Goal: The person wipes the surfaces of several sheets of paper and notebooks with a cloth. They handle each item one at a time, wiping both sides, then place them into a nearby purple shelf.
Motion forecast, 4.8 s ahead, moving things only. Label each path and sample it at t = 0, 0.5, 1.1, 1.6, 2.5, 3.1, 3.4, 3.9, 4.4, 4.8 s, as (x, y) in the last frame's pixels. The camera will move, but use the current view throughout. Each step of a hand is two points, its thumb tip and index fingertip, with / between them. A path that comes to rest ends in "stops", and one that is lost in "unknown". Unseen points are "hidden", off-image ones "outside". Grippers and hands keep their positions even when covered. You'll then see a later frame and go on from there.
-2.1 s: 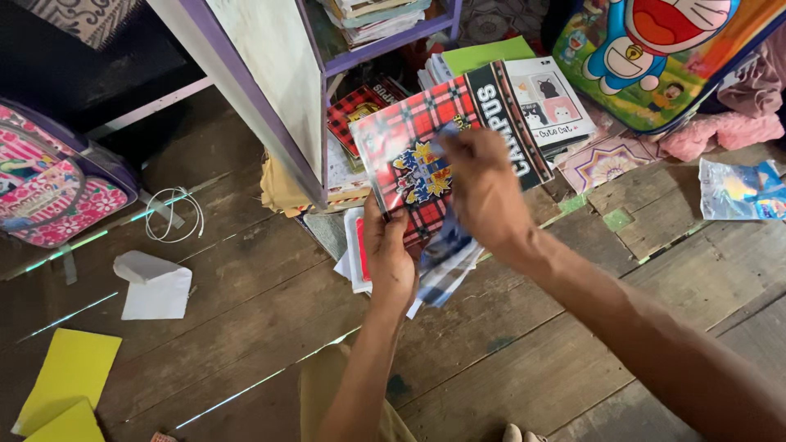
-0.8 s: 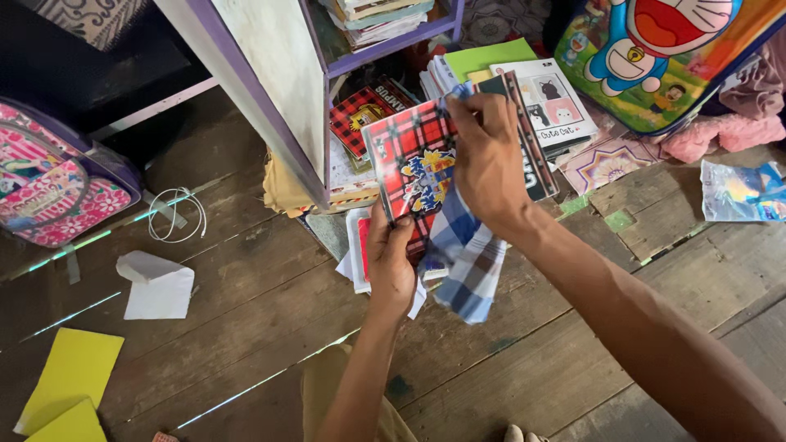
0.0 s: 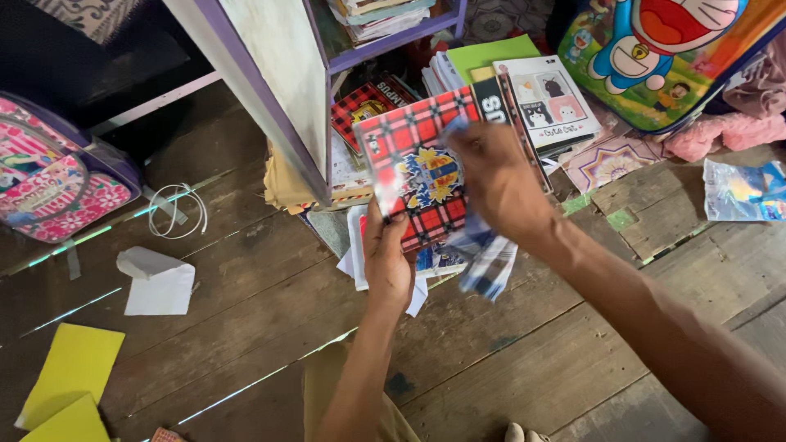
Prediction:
red plaid Campus notebook: (447, 162) (474, 171) (463, 167) (443, 169) (414, 170) (426, 186) (425, 192) (438, 194) (423, 195) (412, 174)
blue and white checkered cloth: (488, 254) (453, 245) (435, 262) (438, 255) (487, 228) (490, 278) (484, 266) (452, 270) (437, 276) (453, 259)
left hand: (400, 220)/(391, 184) (394, 208)/(403, 188) (375, 198)/(404, 182) (395, 209)/(387, 180) (388, 221)/(368, 180) (405, 232)/(392, 192) (410, 236)/(399, 196) (407, 232)/(400, 192) (393, 227)/(388, 185) (382, 214)/(380, 185)
right hand: (472, 172)/(441, 144) (438, 168)/(410, 150) (426, 216)/(398, 204) (436, 189)/(412, 180) (509, 169)/(488, 150) (472, 166)/(445, 146) (490, 139)/(463, 116) (455, 180)/(429, 160) (454, 198)/(430, 181) (446, 220)/(429, 197)

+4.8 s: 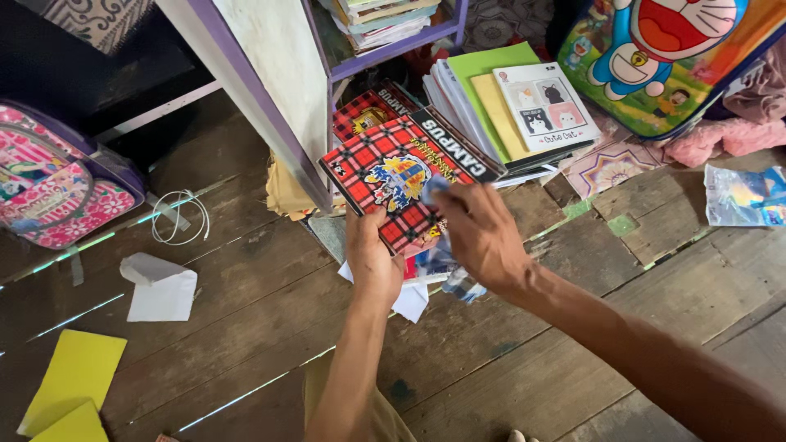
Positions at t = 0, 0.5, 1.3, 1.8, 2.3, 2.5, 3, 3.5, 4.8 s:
red plaid Campus notebook: (410, 177) (409, 174) (411, 167) (418, 139) (423, 141) (420, 141) (428, 140) (427, 150) (455, 154)
blue and white checkered cloth: (451, 262) (451, 242) (451, 249) (423, 201) (430, 273) (442, 254) (457, 249) (467, 245) (462, 255)
left hand: (379, 216)/(378, 187) (368, 206)/(367, 179) (405, 209)/(398, 197) (403, 197)/(405, 176) (398, 210)/(395, 172) (401, 214)/(398, 173) (407, 216)/(405, 181) (406, 223)/(408, 187) (415, 233)/(418, 202)
right hand: (444, 222)/(426, 199) (473, 184)/(461, 161) (480, 172)/(478, 165) (439, 227)/(426, 204) (444, 217)/(425, 200) (452, 198)/(440, 184) (448, 192)/(440, 176) (477, 185)/(458, 151) (442, 155)/(411, 130)

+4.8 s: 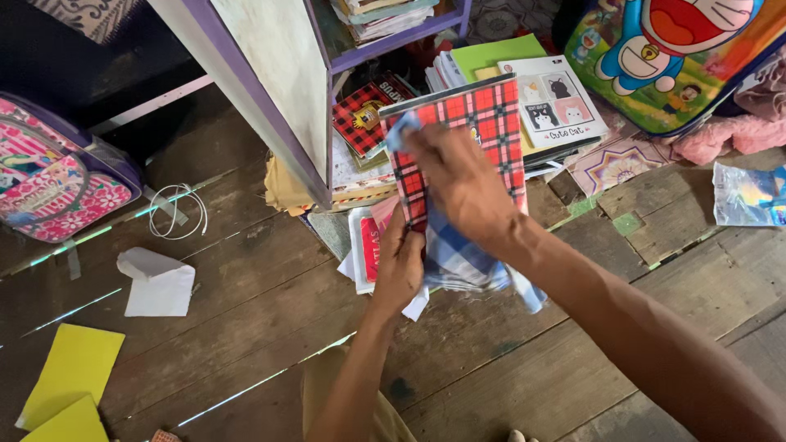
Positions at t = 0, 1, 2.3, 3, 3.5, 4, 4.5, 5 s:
red plaid Campus notebook: (457, 153) (436, 159) (401, 163) (425, 193) (448, 199) (437, 189) (420, 185) (419, 168)
blue and white checkered cloth: (464, 255) (433, 268) (453, 226) (484, 235) (508, 226) (495, 213) (487, 224) (505, 219)
left hand: (416, 233)/(419, 201) (399, 222)/(399, 188) (381, 232)/(380, 193) (393, 248)/(401, 210) (406, 253)/(413, 219) (397, 244)/(404, 210) (388, 240)/(392, 207) (391, 230)/(393, 196)
right hand: (444, 154)/(413, 129) (421, 222)/(403, 204) (460, 187)/(445, 175) (475, 141)/(457, 130) (431, 174)/(405, 155) (431, 179)/(406, 168) (433, 211)/(405, 196) (424, 235)/(407, 217)

